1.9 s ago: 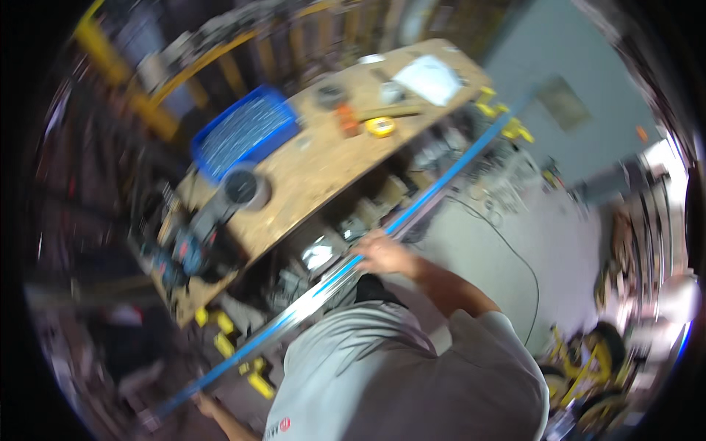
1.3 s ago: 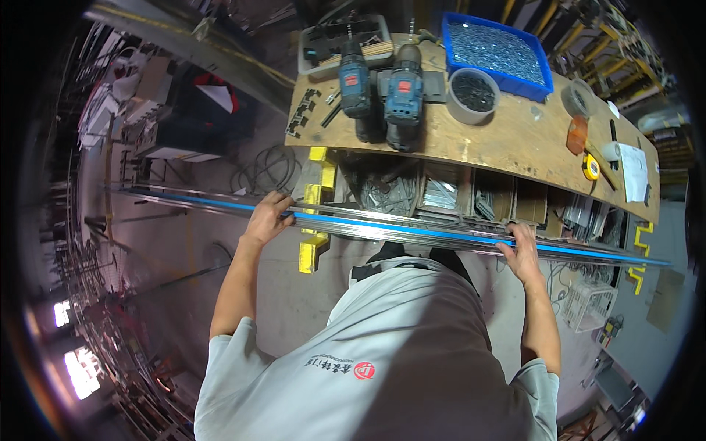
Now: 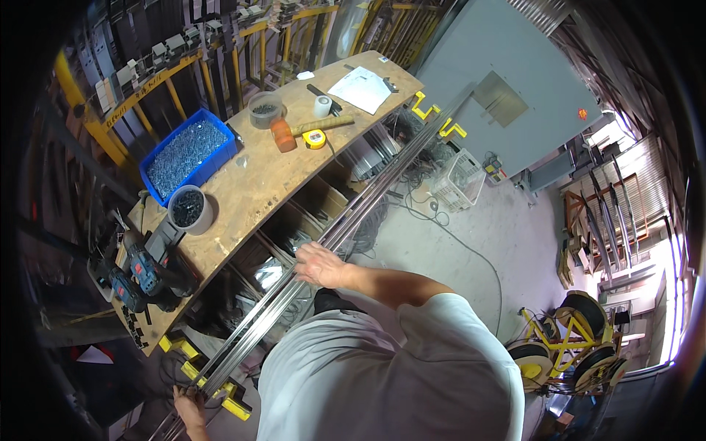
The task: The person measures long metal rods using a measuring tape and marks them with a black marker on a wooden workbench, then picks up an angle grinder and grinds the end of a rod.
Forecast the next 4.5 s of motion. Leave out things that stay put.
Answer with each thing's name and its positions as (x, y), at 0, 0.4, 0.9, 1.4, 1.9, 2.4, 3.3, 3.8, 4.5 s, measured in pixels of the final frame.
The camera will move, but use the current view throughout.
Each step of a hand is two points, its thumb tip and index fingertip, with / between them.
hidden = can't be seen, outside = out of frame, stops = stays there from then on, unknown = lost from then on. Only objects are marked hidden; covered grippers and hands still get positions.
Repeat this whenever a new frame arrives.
bundle of long metal rods: (300, 276) (291, 280) (294, 262) (287, 276) (285, 276) (287, 275) (292, 278) (301, 286) (294, 263)
yellow tape measure: (314, 139) (314, 139) (314, 139) (314, 139) (314, 139) (314, 139) (314, 139) (314, 139) (297, 147)
black marker: (335, 106) (335, 106) (335, 106) (335, 106) (335, 106) (335, 106) (335, 106) (335, 106) (393, 140)
left hand: (198, 396)/(194, 393) (220, 355)/(213, 345) (245, 324)/(243, 330) (240, 316)/(241, 325) (238, 314)/(239, 323) (254, 324)/(248, 308) (260, 319)/(255, 309) (302, 290)/(298, 284) (305, 158)/(280, 158)
right hand: (300, 281)/(304, 272) (342, 236)/(339, 243) (329, 233)/(327, 237) (331, 245)/(326, 251) (335, 248)/(328, 253) (337, 247)/(329, 255) (340, 244)/(335, 255) (343, 115)/(347, 116) (382, 144)/(384, 143)

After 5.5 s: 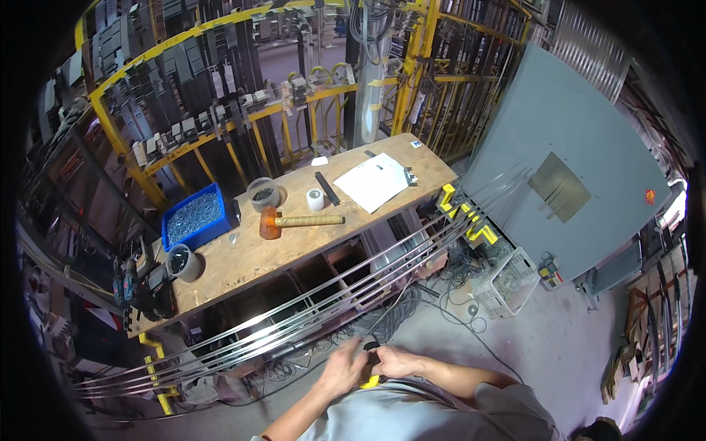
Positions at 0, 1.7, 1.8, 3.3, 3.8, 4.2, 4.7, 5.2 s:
yellow tape measure: (370, 379) (457, 256) (457, 257) (422, 282) (257, 392) (201, 403) (208, 398) (199, 394)
black marker: (371, 347) (510, 208) (510, 208) hidden hidden hidden (475, 261) (286, 370)
left hand: (363, 353)/(359, 341) (440, 261)/(439, 266) (440, 261)/(439, 266) (426, 273)/(423, 277) (261, 368)/(259, 371) (203, 385)/(201, 386) stops
right hand: (367, 369)/(367, 363) (502, 204)/(502, 206) (502, 204)/(502, 207) (442, 256)/(437, 254) (455, 240)/(449, 240) (467, 235)/(461, 236) (475, 249)/(470, 249) (283, 376)/(286, 381)

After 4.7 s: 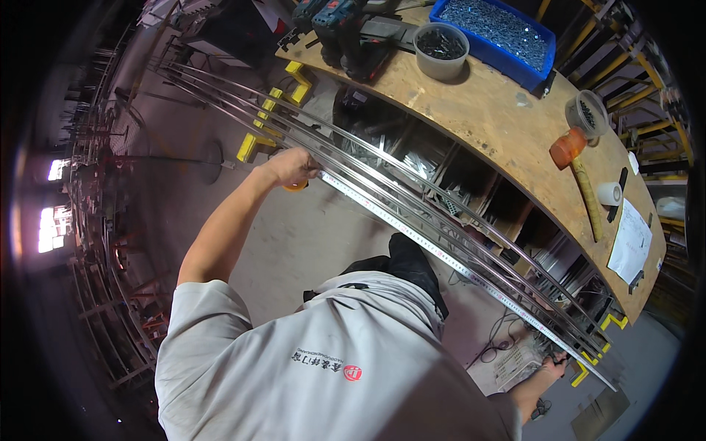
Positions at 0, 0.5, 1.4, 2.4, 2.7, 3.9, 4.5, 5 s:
yellow tape measure: (296, 183) (294, 187) (299, 182) (228, 143) (216, 133) stops
black marker: (558, 359) (407, 264) (383, 229) (435, 278) (390, 165) (495, 95) (261, 126) (266, 121)
left hand: (313, 176)/(311, 174) (312, 178)/(311, 175) (294, 162)/(294, 163) (229, 122)/(226, 124) stops
right hand: (569, 354)/(568, 349) (393, 257)/(388, 261) (409, 214)/(408, 215) (464, 264)/(458, 264) (409, 148)/(406, 149) (481, 87)/(485, 94) (250, 124)/(254, 122) (253, 121)/(254, 121)

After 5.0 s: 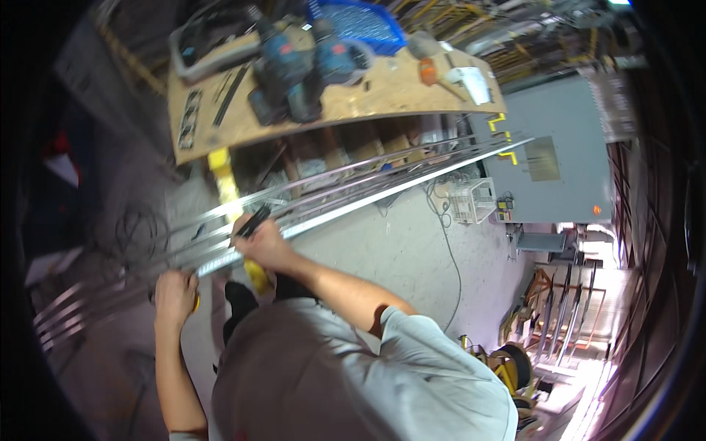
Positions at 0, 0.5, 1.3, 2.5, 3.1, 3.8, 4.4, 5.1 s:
yellow tape measure: (195, 301) (183, 303) (186, 299) (199, 298) (203, 299) (203, 299) (189, 304) (248, 318)
black marker: (253, 224) (278, 216) (315, 204) (253, 217) (251, 218) (256, 218) (364, 236) (445, 200)
left hand: (193, 278)/(189, 283) (182, 281)/(176, 287) (190, 273)/(184, 282) (194, 277)/(191, 283) (195, 282)/(193, 282) (196, 279)/(194, 281) (192, 275)/(186, 282) (195, 323)/(196, 326)
right hand: (234, 240)/(237, 238) (262, 228)/(266, 224) (290, 219)/(290, 219) (237, 240)/(238, 241) (238, 241)/(238, 240) (238, 239)/(239, 239) (349, 239)/(346, 235) (446, 189)/(437, 188)

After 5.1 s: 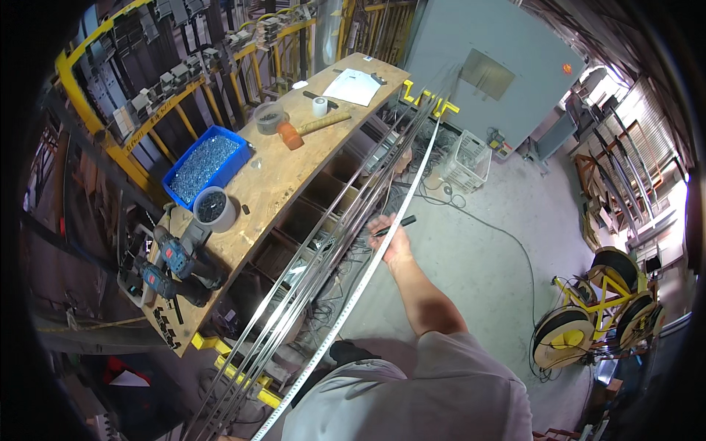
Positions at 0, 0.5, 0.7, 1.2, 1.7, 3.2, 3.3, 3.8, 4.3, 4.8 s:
yellow tape measure: (260, 434) (290, 399) (311, 363) (394, 253) (385, 296) (390, 207) (393, 199) (411, 123) (426, 117) (424, 125)
black marker: (397, 225) (396, 235) (409, 207) (425, 162) (415, 161) (388, 183) (389, 179) (455, 87) (438, 106) (453, 92)
single long metal rod: hidden hidden hidden hidden (329, 279) (301, 336) stops
left hand: outside (298, 382)/(301, 381) (316, 348)/(319, 348) (381, 257)/(382, 261) (364, 280)/(369, 284) (393, 192)/(377, 184) (396, 185)/(379, 177) (390, 160)/(390, 165) (425, 111)/(427, 118) (411, 139)/(415, 141)
right hand: (390, 215)/(381, 221) (388, 226)/(383, 230) (399, 200)/(394, 204) (414, 164)/(412, 169) (406, 145)/(404, 150) (394, 187)/(382, 184) (396, 182)/(384, 180) (452, 80)/(450, 84) (430, 103)/(429, 106) (446, 85)/(446, 88)

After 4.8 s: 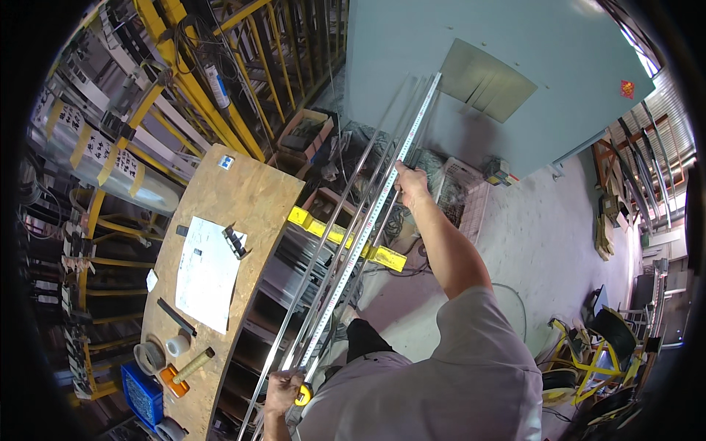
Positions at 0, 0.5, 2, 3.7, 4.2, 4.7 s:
yellow tape measure: (301, 394) (299, 397) (293, 434) outside outside outside
black marker: (410, 176) (404, 173) (347, 311) outside outside outside
left hand: (298, 378)/(303, 380) (295, 379)/(301, 382) (271, 439)/(272, 438) outside outside outside
right hand: (397, 161)/(396, 169) (388, 164)/(388, 172) (335, 298)/(335, 302) outside outside outside

